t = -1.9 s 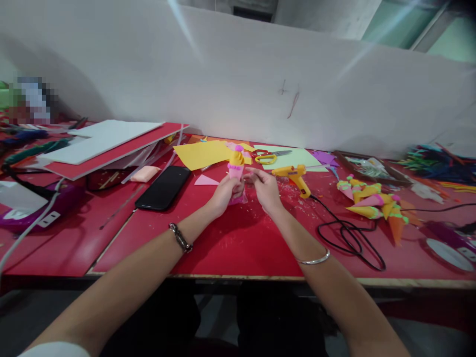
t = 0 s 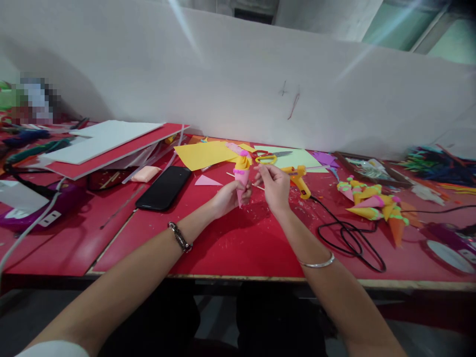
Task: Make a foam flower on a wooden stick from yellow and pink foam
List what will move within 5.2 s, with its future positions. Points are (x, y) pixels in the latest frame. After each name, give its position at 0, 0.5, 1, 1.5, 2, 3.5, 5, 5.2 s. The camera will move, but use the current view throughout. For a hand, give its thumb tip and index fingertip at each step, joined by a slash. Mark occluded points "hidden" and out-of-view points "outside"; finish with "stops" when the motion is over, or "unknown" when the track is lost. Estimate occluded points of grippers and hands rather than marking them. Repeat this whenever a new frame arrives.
pink foam cone with yellow swirl top: (242, 174) (240, 173) (242, 172) (246, 173) (245, 173) (227, 165) (229, 165) (231, 166)
small plastic bag of pink beads: hidden hidden hidden hidden hidden (234, 199) (243, 189) (244, 189)
left hand: (245, 189)/(247, 188) (245, 188)/(247, 187) (246, 190)/(247, 189) (248, 193)/(247, 192) (248, 191)/(247, 191) (235, 177)/(227, 181) (237, 179)/(233, 182) (238, 180)/(236, 182)
right hand: (261, 165)/(255, 169) (256, 169)/(250, 167) (249, 172)/(250, 162) (247, 177)/(246, 167) (248, 175)/(247, 163) (244, 195)/(240, 192) (248, 181)/(248, 174) (247, 180)/(244, 170)

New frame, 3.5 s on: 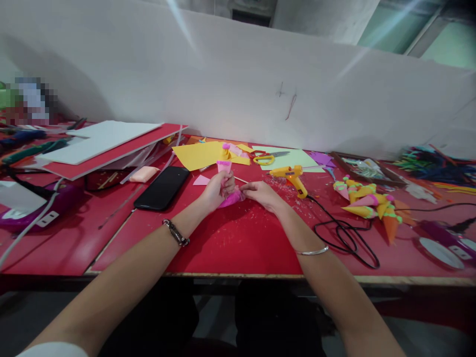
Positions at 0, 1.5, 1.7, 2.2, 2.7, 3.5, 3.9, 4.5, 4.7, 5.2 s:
pink foam cone with yellow swirl top: (225, 165) (227, 165) (229, 166) (230, 167) (235, 170) (229, 165) (227, 163) (228, 164) (232, 166) (233, 167)
small plastic bag of pink beads: (232, 198) (241, 189) stops
left hand: (233, 177)/(225, 181) (234, 178)/(231, 181) (236, 180)/(233, 182) (240, 181)/(236, 183) (247, 179)/(243, 186) (241, 174)/(241, 179) (235, 168)/(241, 179) (241, 172)/(241, 182) (244, 177)/(244, 183) (245, 180)/(241, 185)
right hand: (242, 194)/(238, 191) (245, 180)/(245, 174) (244, 179)/(242, 170) (249, 173)/(243, 174) (246, 174)/(240, 174) (245, 176)/(242, 170) (249, 173)/(249, 170) (250, 176)/(249, 171) (247, 177)/(247, 174) (244, 178)/(244, 176)

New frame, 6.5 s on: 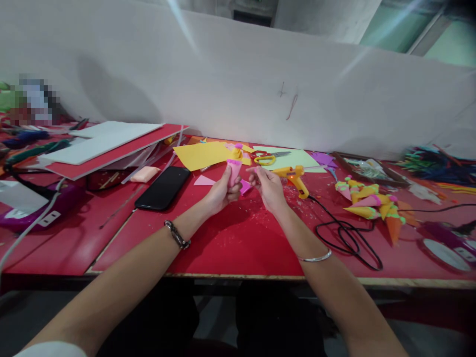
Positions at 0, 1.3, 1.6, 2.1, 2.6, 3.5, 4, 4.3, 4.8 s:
pink foam cone with yellow swirl top: (234, 166) (242, 171) (242, 171) (243, 171) (244, 171) (221, 162) (225, 160) (227, 163) (236, 169)
small plastic bag of pink beads: (245, 186) (228, 182) (228, 182) (228, 182) (228, 182) (241, 185) (238, 174) (239, 176) (241, 193)
left hand: (230, 164)/(237, 183) (238, 171)/(240, 189) (238, 172)/(240, 190) (240, 172)/(241, 191) (241, 172)/(240, 192) (222, 162)/(223, 181) (238, 173)/(235, 175) (241, 175)/(237, 177) (244, 183)/(243, 183)
right hand: (258, 167)/(249, 172) (251, 171)/(247, 168) (253, 170)/(245, 166) (250, 171)/(254, 163) (251, 171)/(255, 166) (239, 191)/(243, 186) (237, 185)/(241, 173) (237, 184)/(239, 172) (246, 174)/(245, 172)

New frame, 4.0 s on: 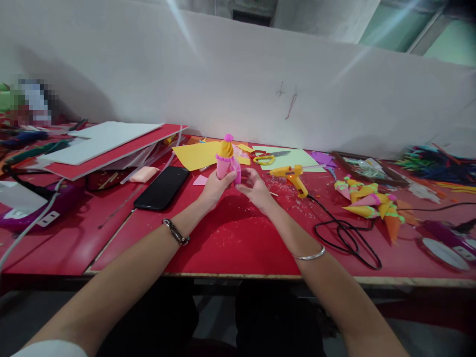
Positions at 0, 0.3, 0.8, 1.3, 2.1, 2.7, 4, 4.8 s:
pink foam cone with yellow swirl top: (224, 160) (226, 163) (235, 168) (238, 170) (240, 171) (242, 173) (231, 158) (242, 163)
small plastic bag of pink beads: (237, 174) (238, 176) (240, 193) (238, 196) (240, 198) (242, 198) (242, 193) (248, 194)
left hand: (237, 172)/(234, 175) (240, 175)/(236, 176) (243, 183)/(242, 182) (246, 185)/(244, 186) (245, 189)/(245, 189) (246, 189)/(241, 192) (228, 165)/(230, 176) (237, 170)/(242, 185)
right hand: (236, 185)/(240, 172) (236, 184)/(238, 172) (245, 174)/(244, 172) (245, 176)/(246, 180) (245, 180)/(244, 181) (268, 161)/(261, 168) (254, 169)/(253, 171) (258, 167)/(255, 163)

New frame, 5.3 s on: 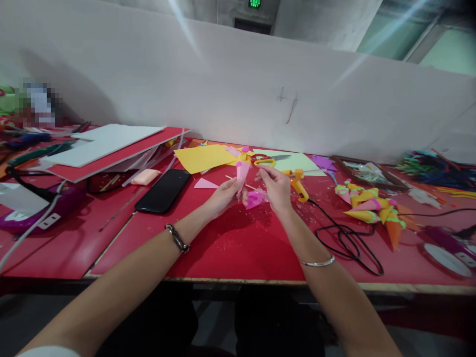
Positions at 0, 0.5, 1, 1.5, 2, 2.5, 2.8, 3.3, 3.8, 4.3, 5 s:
pink foam cone with yellow swirl top: (242, 169) (243, 170) (246, 171) (248, 174) (248, 175) (248, 175) (248, 175) (239, 170) (238, 170) (231, 168) (234, 168)
small plastic bag of pink beads: (255, 199) (255, 199) (255, 199) (255, 199) (255, 199) (255, 199) (255, 199) (251, 198) (247, 197) (244, 198) (241, 201)
left hand: (244, 179)/(244, 189) (248, 182)/(245, 192) (250, 186)/(248, 194) (254, 189)/(252, 196) (255, 190)/(253, 194) (255, 191)/(254, 194) (257, 192)/(254, 196) (247, 185)/(246, 189) (247, 184)/(245, 190) (240, 179)/(239, 185) (241, 181)/(235, 187)
right hand: (262, 170)/(258, 167) (264, 169)/(261, 162) (263, 168)/(260, 163) (256, 172)/(251, 168) (255, 171)/(251, 164) (253, 172)/(253, 160) (253, 173)/(254, 163) (262, 192)/(260, 192) (257, 182)/(251, 182) (248, 189)/(244, 186) (249, 195)/(243, 196)

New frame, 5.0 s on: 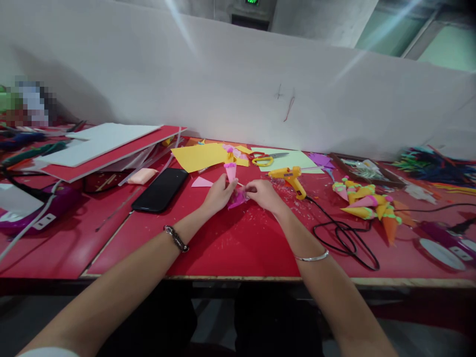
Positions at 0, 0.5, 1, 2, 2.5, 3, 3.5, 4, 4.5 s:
pink foam cone with yellow swirl top: (231, 167) (230, 169) (229, 167) (217, 167) (227, 171) (228, 172) (228, 172) (230, 174) (232, 175)
left hand: (238, 179)/(233, 185) (236, 182)/(232, 186) (236, 180)/(233, 182) (240, 179)/(238, 185) (246, 187)/(244, 195) (247, 186)/(245, 196) (247, 189)/(248, 195) (249, 190)/(247, 199) (251, 193)/(249, 199)
right hand: (247, 194)/(241, 194) (257, 173)/(253, 173) (249, 175)/(245, 172) (245, 179)/(239, 177) (254, 170)/(250, 168) (253, 171)/(250, 167) (255, 170)/(249, 166) (255, 170)/(249, 166) (254, 169)/(248, 162)

